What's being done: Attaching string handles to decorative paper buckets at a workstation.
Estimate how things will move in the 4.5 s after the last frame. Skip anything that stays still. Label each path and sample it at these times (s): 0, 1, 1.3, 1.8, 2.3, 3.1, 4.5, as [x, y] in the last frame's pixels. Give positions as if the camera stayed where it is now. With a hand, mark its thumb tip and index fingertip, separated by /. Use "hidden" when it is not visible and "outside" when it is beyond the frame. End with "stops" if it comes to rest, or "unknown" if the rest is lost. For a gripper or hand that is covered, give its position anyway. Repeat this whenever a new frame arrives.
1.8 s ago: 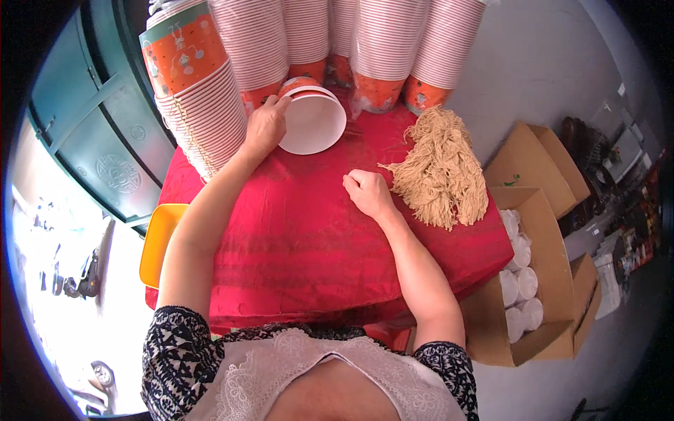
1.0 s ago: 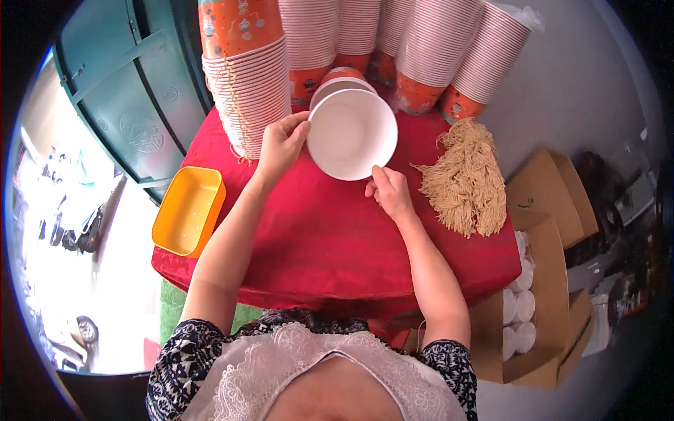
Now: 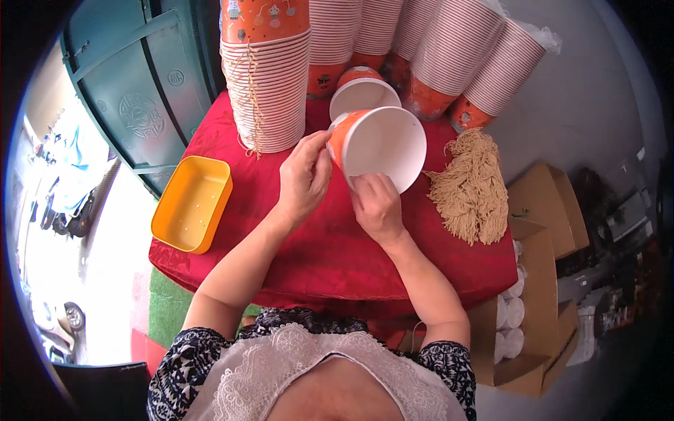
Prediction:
orange paper bucket: [379, 148] [366, 152] [365, 154] [371, 149] [375, 149] [328, 158] [327, 158]
left hand: [323, 150]/[329, 134] [351, 182]/[353, 174] [355, 188]/[357, 179] [358, 191]/[356, 186] [354, 188]/[352, 185] [181, 192]/[179, 190] [234, 217]/[240, 213]
right hand: [354, 188]/[355, 180] [378, 192]/[378, 177] [373, 192]/[374, 180] [364, 196]/[370, 192] [363, 196]/[370, 191] [360, 190]/[358, 175] [471, 205]/[473, 208]

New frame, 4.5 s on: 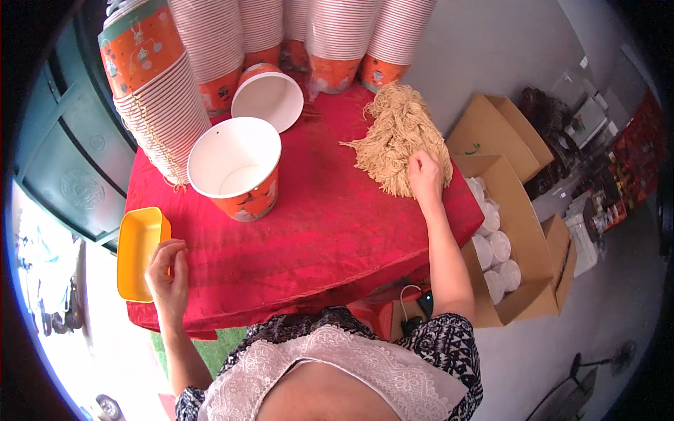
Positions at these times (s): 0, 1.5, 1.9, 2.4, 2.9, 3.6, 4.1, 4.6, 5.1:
left hand: [178, 255]/[182, 249] [258, 246]/[254, 247] [243, 240]/[237, 245] [239, 244]/[233, 249] [240, 237]/[235, 243] [255, 213]/[259, 221] [237, 207]/[243, 218] [206, 170]/[208, 171] [246, 176]/[260, 166]
right hand: [410, 159]/[413, 162] [271, 255]/[272, 252] [278, 223]/[286, 229] [280, 203]/[286, 214] [275, 204]/[282, 212] [272, 233]/[279, 236] [275, 210]/[281, 220] [273, 193]/[279, 206] [271, 196]/[278, 203]

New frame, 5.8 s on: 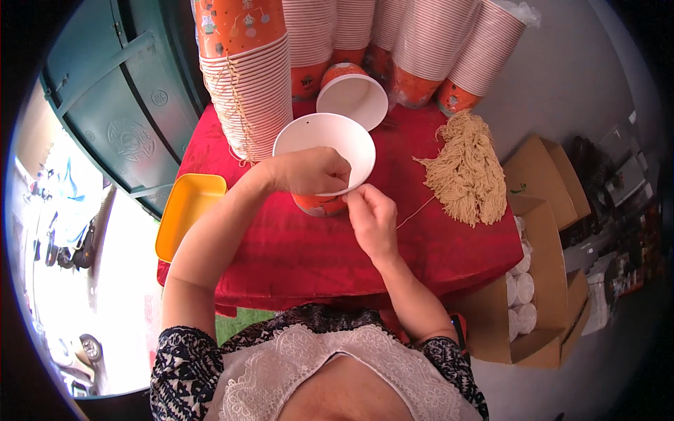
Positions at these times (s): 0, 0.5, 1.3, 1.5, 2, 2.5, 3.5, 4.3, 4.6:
orange paper bucket: [323, 163] [306, 151] [304, 158] [303, 159] [305, 160] [302, 162] [303, 161] stops
piece of tan string: [400, 224] [416, 211] [411, 214] [410, 215] [395, 223] [406, 198] [353, 235] stops
left hand: [343, 189]/[336, 191] [339, 184]/[330, 185] [334, 193]/[331, 192] [335, 189]/[330, 192] [338, 187]/[336, 192] [338, 193]/[335, 191] [333, 191]/[332, 189] stops
right hand: [352, 190]/[349, 202] [348, 179]/[348, 198] [340, 186]/[351, 189] [341, 188]/[351, 191] [349, 189]/[354, 192] [344, 208]/[347, 208] [343, 188]/[343, 186] [341, 183]/[339, 180] [340, 183]/[338, 178]

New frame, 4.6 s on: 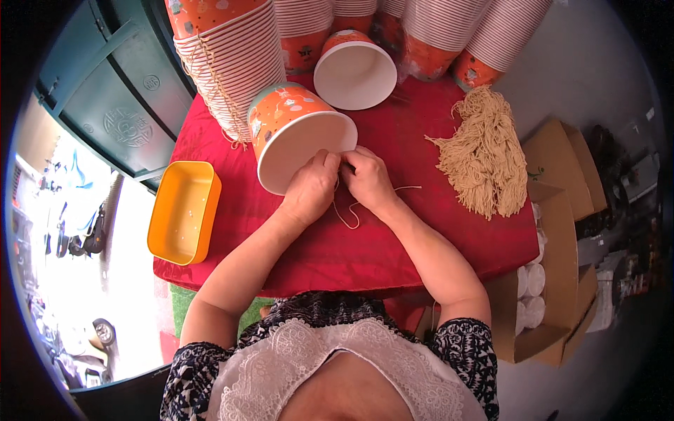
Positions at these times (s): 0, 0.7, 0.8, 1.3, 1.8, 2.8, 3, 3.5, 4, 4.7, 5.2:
piece of tan string: [356, 224] [356, 225] [355, 225] [348, 222] stops
right hand: [343, 165]/[341, 159] [347, 159]/[337, 147] [346, 160]/[337, 152] [346, 171]/[346, 167] [352, 177]/[350, 174] [349, 177]/[348, 176] [351, 165]/[350, 166] [348, 171]/[354, 160] [343, 172]/[347, 165] [341, 168]/[343, 165] [339, 169]/[342, 166]

